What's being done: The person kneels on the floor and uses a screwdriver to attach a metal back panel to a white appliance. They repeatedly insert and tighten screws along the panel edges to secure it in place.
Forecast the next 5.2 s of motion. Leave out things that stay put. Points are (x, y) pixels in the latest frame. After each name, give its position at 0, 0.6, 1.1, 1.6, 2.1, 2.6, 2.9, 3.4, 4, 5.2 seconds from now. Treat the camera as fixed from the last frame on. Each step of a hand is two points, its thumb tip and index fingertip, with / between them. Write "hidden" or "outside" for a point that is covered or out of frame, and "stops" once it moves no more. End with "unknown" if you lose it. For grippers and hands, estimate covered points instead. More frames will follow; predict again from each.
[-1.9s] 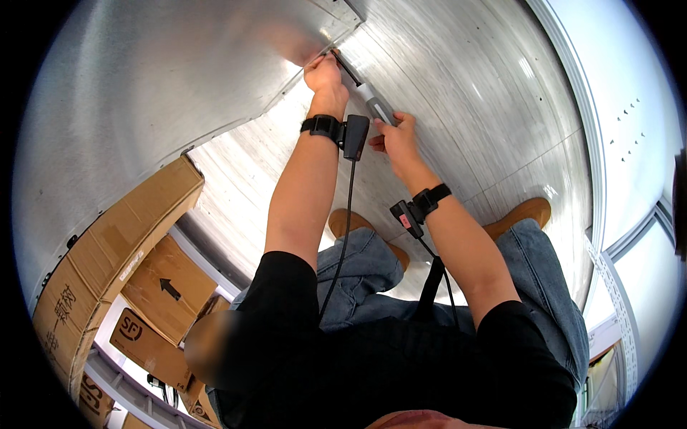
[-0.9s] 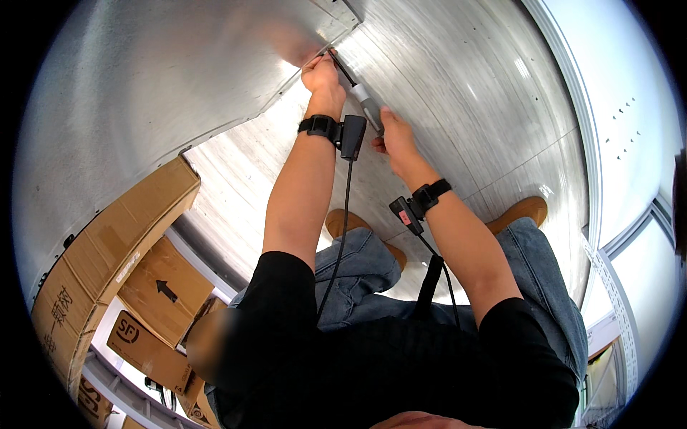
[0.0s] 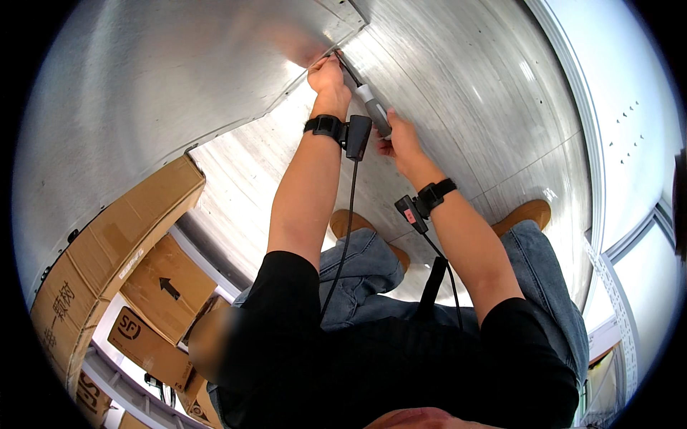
screwdriver with gray and white handle: (366, 95) (365, 94) (368, 92) (367, 92) (368, 91) (364, 96) (367, 101) (470, 97) (561, 178) (411, 110)
left hand: (335, 54)/(326, 57) (334, 56)/(327, 57) (334, 56)/(328, 56) (333, 55)/(325, 54) (333, 57)/(324, 57) (339, 57)/(327, 58) (340, 58)/(326, 58) (455, 39)/(451, 29) (597, 131)/(597, 117) (354, 48)/(362, 44)
right hand: (384, 110)/(381, 122) (385, 106)/(380, 120) (392, 105)/(384, 122) (388, 104)/(383, 123) (390, 106)/(382, 125) (386, 112)/(375, 131) (388, 117)/(379, 133) (478, 115)/(470, 112) (554, 190)/(553, 179) (417, 135)/(419, 115)

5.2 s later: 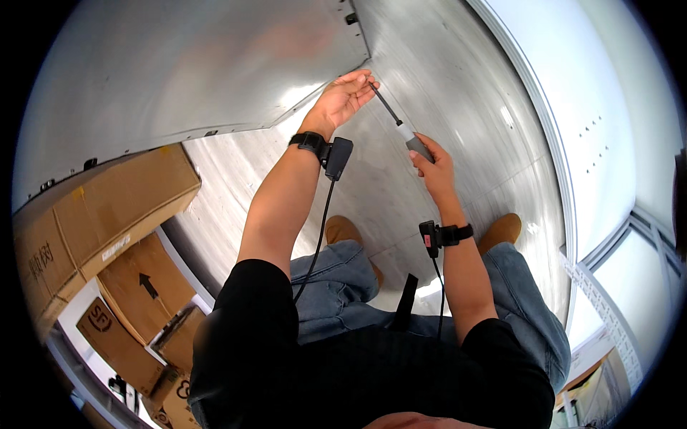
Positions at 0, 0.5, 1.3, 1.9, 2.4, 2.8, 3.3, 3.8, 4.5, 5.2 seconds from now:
screwdriver with gray and white handle: (406, 132) (381, 130) (344, 153) (323, 152) (322, 150) (321, 149) (322, 149) (321, 148) (325, 148) (329, 145)
small metal screw: (369, 83) (334, 92) (317, 119) (301, 112) (299, 111) (300, 111) (301, 110) (300, 110) (304, 109) (308, 108)
left hand: (364, 76)/(371, 74) (331, 92)/(337, 86) (311, 120)/(316, 119) (301, 115)/(302, 113) (299, 114)/(302, 113) (299, 114)/(302, 113) (298, 115)/(303, 112) (298, 115)/(303, 112) (300, 113)/(308, 110) (304, 110)/(311, 109)
right hand: (410, 153)/(413, 137) (392, 147)/(392, 134) (347, 173)/(356, 163) (327, 169)/(333, 164) (326, 167)/(332, 162) (326, 165)/(330, 163) (328, 162)/(333, 166) (333, 158)/(331, 168) (342, 159)/(336, 173) (347, 154)/(341, 169)

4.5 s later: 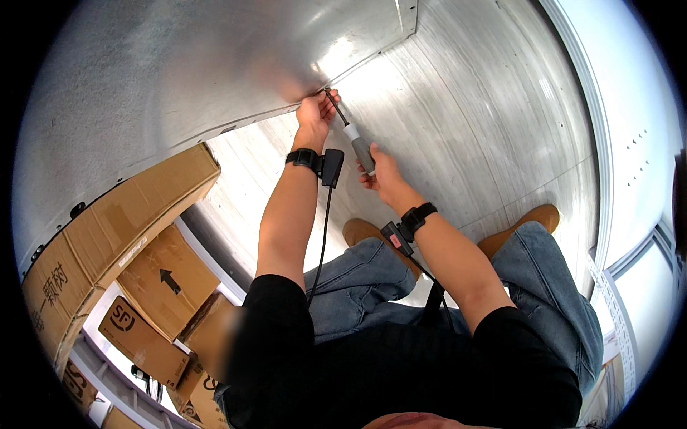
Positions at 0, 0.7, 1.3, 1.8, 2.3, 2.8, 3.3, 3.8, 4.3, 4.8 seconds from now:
screwdriver with gray and white handle: (351, 132) (356, 129) (360, 130) (364, 128) (367, 127) (366, 127) (374, 139) (407, 121) (640, 125) (658, 189)
left hand: (322, 93)/(330, 90) (326, 90)/(334, 89) (327, 91)/(337, 89) (330, 90)/(339, 89) (333, 90)/(343, 90) (333, 88)/(345, 87) (335, 89)/(345, 87) (361, 91)/(369, 86) (551, 56)/(554, 57) (620, 133)/(617, 127)
right hand: (371, 145)/(363, 158) (376, 140)/(369, 155) (376, 143)/(373, 155) (379, 140)/(374, 154) (387, 139)/(378, 152) (383, 138)/(378, 149) (390, 151)/(385, 161) (421, 130)/(425, 133) (667, 143)/(656, 138) (658, 211)/(655, 199)

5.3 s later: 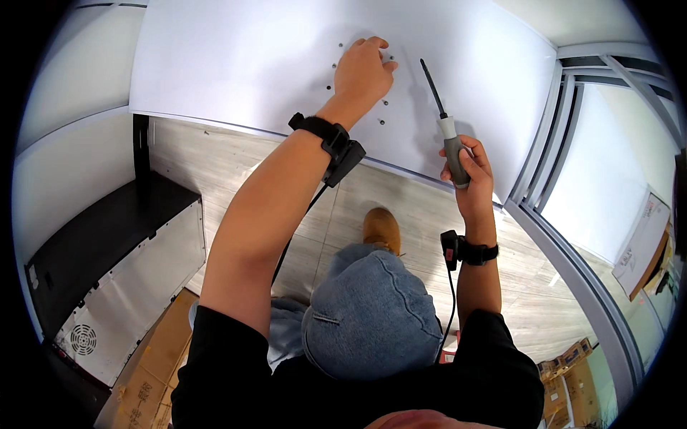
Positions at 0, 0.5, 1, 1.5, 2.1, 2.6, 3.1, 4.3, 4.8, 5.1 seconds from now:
screwdriver with gray and white handle: (448, 128) (425, 121) (253, 180) (186, 260) (189, 274) (196, 285) (189, 284) (168, 294) stops
small metal screw: (392, 58) (365, 57) (191, 189) (192, 264) (177, 259) (157, 272) (135, 281) (124, 268) stops
left hand: (390, 64)/(385, 51) (359, 56)/(366, 58) (197, 180)/(204, 174) (197, 258)/(199, 251) (182, 247)/(184, 248) (160, 259)/(162, 255) (136, 263)/(139, 256) (127, 251)/(132, 241) stops
right hand: (465, 150)/(455, 138) (445, 143)/(437, 127) (269, 184)/(263, 171) (186, 259)/(184, 250) (203, 285)/(199, 269) (217, 300)/(211, 281) (214, 302)/(200, 281) (196, 309)/(185, 297) (201, 312)/(183, 292) (190, 314)/(189, 291)

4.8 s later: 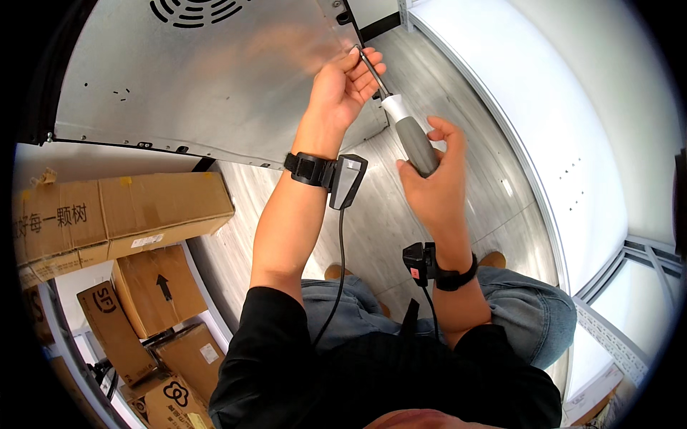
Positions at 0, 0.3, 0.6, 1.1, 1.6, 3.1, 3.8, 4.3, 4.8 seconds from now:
screwdriver with gray and white handle: (395, 108) (393, 106) (397, 107) (397, 104) (390, 109) (619, 182) (578, 231) (576, 228) (555, 189)
small metal screw: (582, 192) (582, 192) (582, 192) (582, 192) (582, 192) (582, 192) (577, 185) (575, 181) (546, 141)
left hand: (352, 51)/(368, 52) (350, 54)/(370, 51) (351, 53)/(371, 50) (351, 53)/(369, 49) (351, 50)/(375, 43) (525, 141)/(529, 141) (564, 187)/(564, 177) (564, 177)/(561, 175) (524, 136)/(528, 138)
right hand: (403, 158)/(433, 122) (420, 142)/(431, 129) (419, 138)/(419, 136) (422, 141)/(435, 127) (396, 150)/(414, 135) (640, 197)/(627, 188) (579, 244)/(575, 239) (578, 242)/(574, 236) (566, 202)/(562, 195)

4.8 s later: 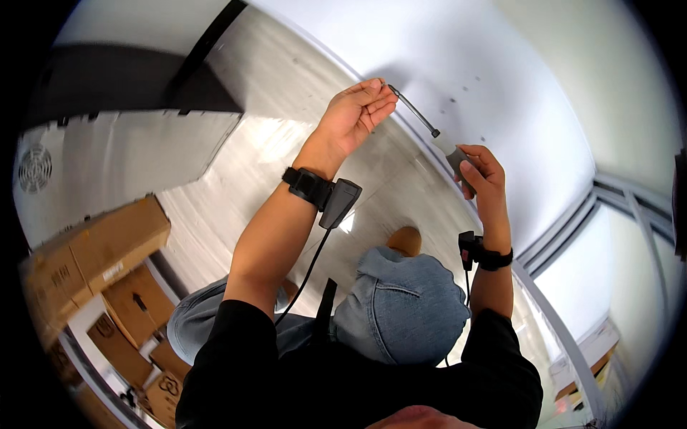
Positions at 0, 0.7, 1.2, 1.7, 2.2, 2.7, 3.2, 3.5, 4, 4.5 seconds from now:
screwdriver with gray and white handle: (444, 143) (276, 128) (177, 137) (195, 138) (203, 151) (198, 146) (198, 144) stops
small metal screw: (388, 85) (206, 144) (162, 149) (160, 129) (163, 120) (161, 116) stops
left hand: (374, 83)/(384, 83) (223, 134)/(230, 131) (179, 139)/(185, 132) (177, 116)/(185, 113) (180, 109)/(190, 104) (177, 105)/(188, 101) stops
right hand: (463, 160)/(459, 149) (293, 130)/(297, 123) (184, 133)/(191, 115) (209, 151)/(215, 135) (211, 174)/(218, 157) (206, 169)/(211, 152) (205, 169)/(214, 145) (204, 172)/(220, 141) (208, 159)/(222, 142) (203, 153)/(217, 151)

